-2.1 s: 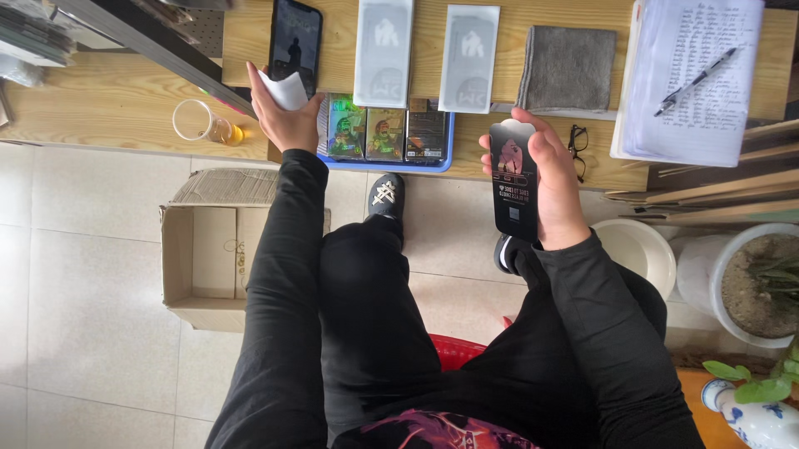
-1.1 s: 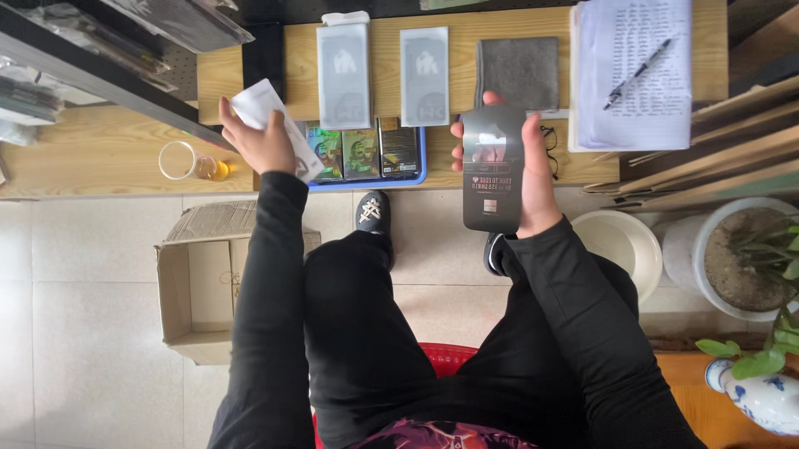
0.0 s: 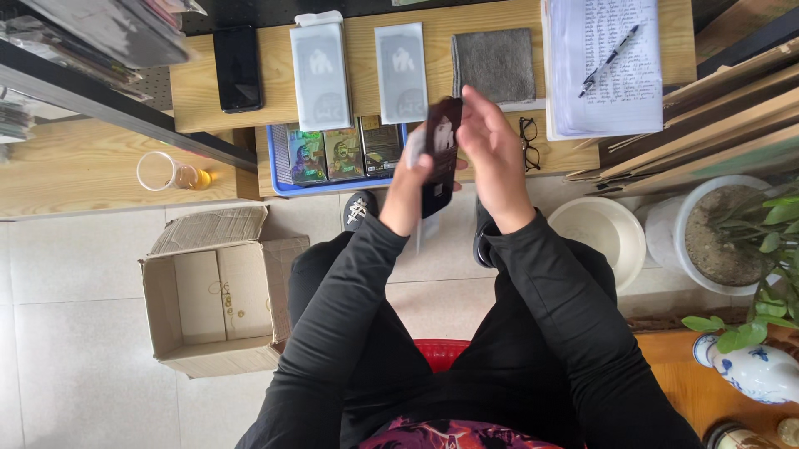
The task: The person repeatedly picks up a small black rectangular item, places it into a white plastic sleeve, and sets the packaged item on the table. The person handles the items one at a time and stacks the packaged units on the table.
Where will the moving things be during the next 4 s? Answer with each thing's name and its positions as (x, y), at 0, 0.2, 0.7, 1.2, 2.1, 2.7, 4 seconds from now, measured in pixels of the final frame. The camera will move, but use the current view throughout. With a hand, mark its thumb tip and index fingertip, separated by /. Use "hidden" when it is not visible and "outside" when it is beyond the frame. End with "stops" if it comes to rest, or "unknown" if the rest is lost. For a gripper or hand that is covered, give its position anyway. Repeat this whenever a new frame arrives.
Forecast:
black glass screen protector: (439, 156) (438, 154) (449, 158) (463, 178) (490, 177) stops
white plastic sleeve: (418, 181) (422, 195) (429, 194) (437, 212) (434, 166) (437, 168) (433, 196)
left hand: (425, 153)/(433, 115) (398, 135)/(462, 140) (414, 141)/(470, 142) (432, 154)/(466, 162) (438, 161)/(431, 166) (438, 165)/(430, 170) (438, 180)/(428, 181)
right hand: (458, 128)/(464, 88) (480, 125)/(474, 95) (486, 140)/(482, 104) (505, 128)/(463, 94) (502, 117)/(470, 111) (499, 113)/(470, 111) (495, 110)/(472, 114)

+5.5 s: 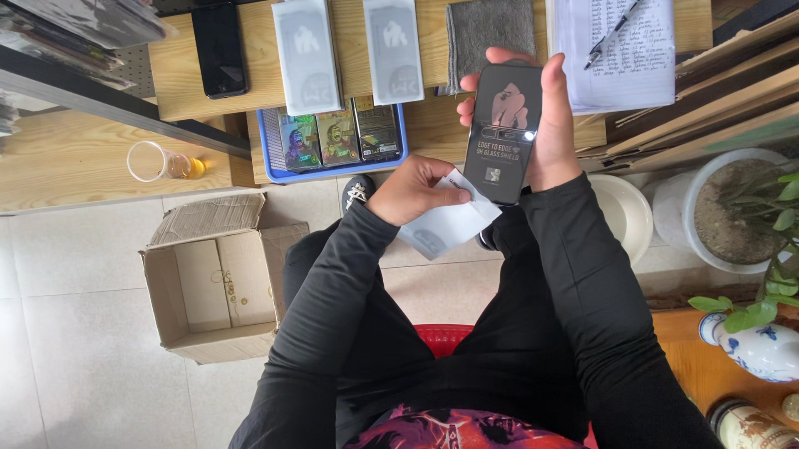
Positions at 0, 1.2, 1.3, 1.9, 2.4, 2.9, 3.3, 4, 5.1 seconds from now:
black glass screen protector: (503, 132) (424, 175) (425, 175) (430, 171) hidden hidden hidden hidden hidden
white plastic sleeve: (449, 216) (422, 178) (422, 179) (428, 172) (411, 154) (385, 138) (438, 167) (364, 129) (305, 55)
left hand: (470, 197)/(473, 194) (420, 130)/(419, 127) (421, 129)/(419, 126) (437, 142)/(431, 136) (398, 113)/(399, 113) (355, 98)/(374, 105) (433, 133)/(421, 146) (339, 83)/(351, 91) (329, 87)/(293, 74)
right hand: (558, 57)/(489, 57) (432, 153)/(428, 121) (430, 151)/(427, 120) (442, 139)/(439, 128) (412, 172)/(420, 174) (389, 198)/(392, 209) (458, 108)/(450, 133) (392, 178)/(401, 203) (404, 171)/(404, 173)

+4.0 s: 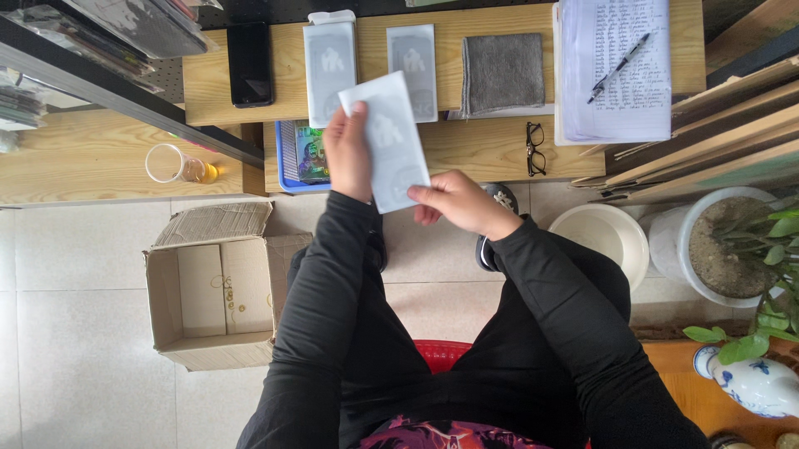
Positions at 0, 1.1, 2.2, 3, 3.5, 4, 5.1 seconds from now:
white plastic sleeve: (386, 142) (332, 73) stops
black glass screen protector: hidden hidden hidden hidden hidden (416, 101) (402, 81)
white plastic sleeve: (412, 67) (412, 67) (413, 74) (431, 94) (393, 154) (404, 164) (400, 163)
left hand: (362, 101)/(372, 109) (349, 105)/(316, 90) (411, 115)/(399, 131) (425, 151)/(428, 156) (352, 114)/(430, 115) (389, 128)/(453, 143) (376, 124)/(437, 129)
right hand: (407, 191)/(413, 215) (417, 185)/(416, 187) (426, 195)/(425, 186) (462, 127)/(466, 126) (415, 191)/(413, 207) (409, 192)/(408, 192) (436, 194)/(432, 195)

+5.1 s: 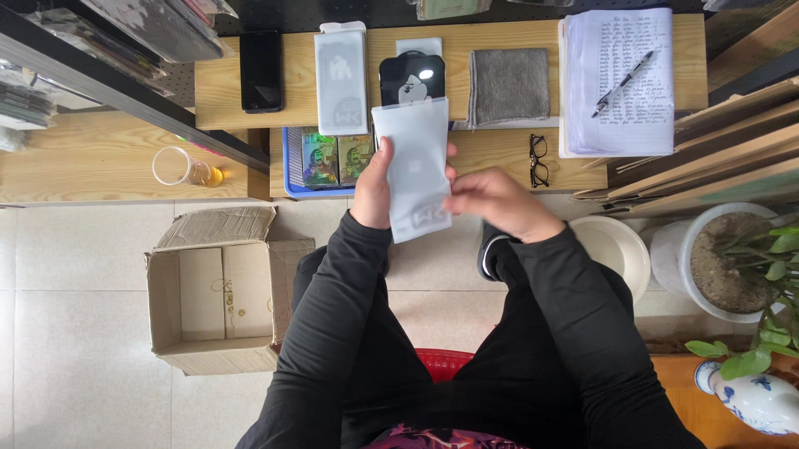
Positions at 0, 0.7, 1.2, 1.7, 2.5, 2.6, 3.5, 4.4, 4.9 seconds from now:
black glass screen protector: (413, 90) (509, 160) (512, 155) (524, 148) (487, 177) (476, 189) (436, 183) (420, 175) (441, 193)
white plastic sleeve: (415, 170) (477, 236) (476, 239) (477, 238) (463, 224) (461, 224) (430, 180) (415, 171) (434, 188)
left hand: (386, 131)/(446, 137) (484, 210)/(514, 217) (491, 217)/(513, 220) (474, 215)/(510, 215) (452, 178)/(516, 184) (452, 171)/(511, 187) (407, 143)/(455, 139) (384, 136)/(435, 133) (419, 156)/(467, 163)
right hand: (443, 202)/(439, 202) (551, 164)/(491, 107) (562, 148)/(499, 100) (562, 140)/(515, 100) (543, 115)/(497, 111) (538, 118)/(492, 112) (449, 208)/(425, 150) (426, 235)/(399, 185) (474, 191)/(465, 130)

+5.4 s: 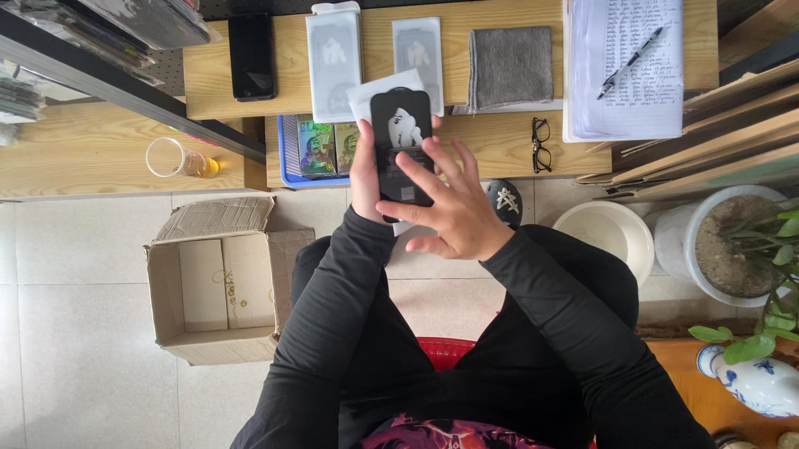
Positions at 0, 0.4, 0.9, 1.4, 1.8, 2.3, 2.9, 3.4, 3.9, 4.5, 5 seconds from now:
black glass screen protector: (403, 152) (437, 178) (443, 186) (437, 173) (438, 175) (431, 169) (371, 132) (376, 134) (366, 130) (389, 135) (429, 159)
white plastic sleeve: (395, 150) (430, 178) (438, 178) (431, 169) (432, 170) (425, 163) (368, 134) (370, 138) (363, 135) (382, 138) (412, 156)
left hand: (360, 115)/(429, 112) (416, 134)/(441, 141) (422, 149)/(475, 155) (411, 144)/(456, 148) (407, 145)/(463, 142) (401, 135)/(450, 130) (332, 107)/(390, 89) (327, 111)/(389, 96) (312, 109)/(362, 87) (345, 109)/(383, 92) (421, 134)/(417, 103)
right hand: (406, 252)/(376, 207) (440, 204)/(415, 149) (469, 180)/(453, 117) (460, 181)/(461, 113) (463, 170)/(462, 109) (463, 168)/(460, 100) (439, 211)/(411, 161) (414, 238)/(390, 189) (438, 205)/(426, 151) (416, 238)/(397, 187) (445, 214)/(414, 171)

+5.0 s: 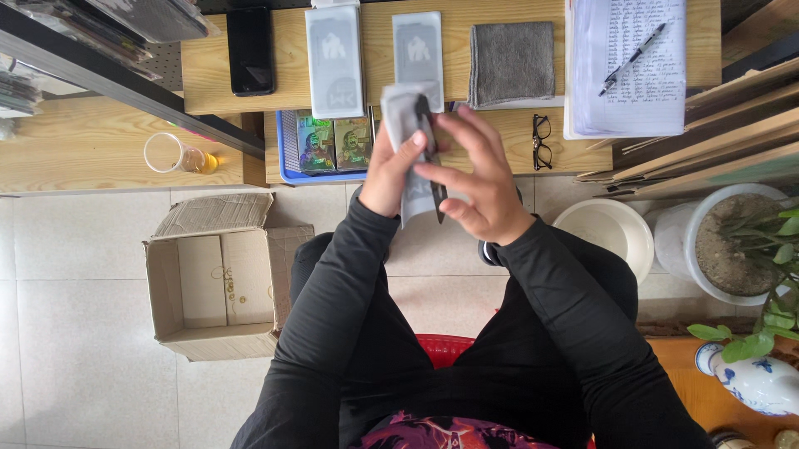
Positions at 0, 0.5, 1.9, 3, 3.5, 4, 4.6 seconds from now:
black glass screen protector: (429, 156) (458, 175) (496, 158) (493, 161) (495, 164) (508, 138) (502, 147)
white plastic sleeve: (412, 152) (447, 148) (440, 163) (442, 172) (442, 172) (443, 147) (451, 161)
left hand: (422, 130)/(418, 99) (475, 183)/(454, 107) (452, 142)/(465, 134) (444, 146)/(456, 160) (446, 148)/(457, 161) (436, 137)/(421, 164) (452, 158)/(428, 171)
right hand: (445, 211)/(414, 168) (481, 148)/(485, 95) (547, 117)/(475, 101) (538, 128)/(481, 117) (546, 115)/(478, 115) (539, 118)/(533, 67) (534, 116)/(535, 64)

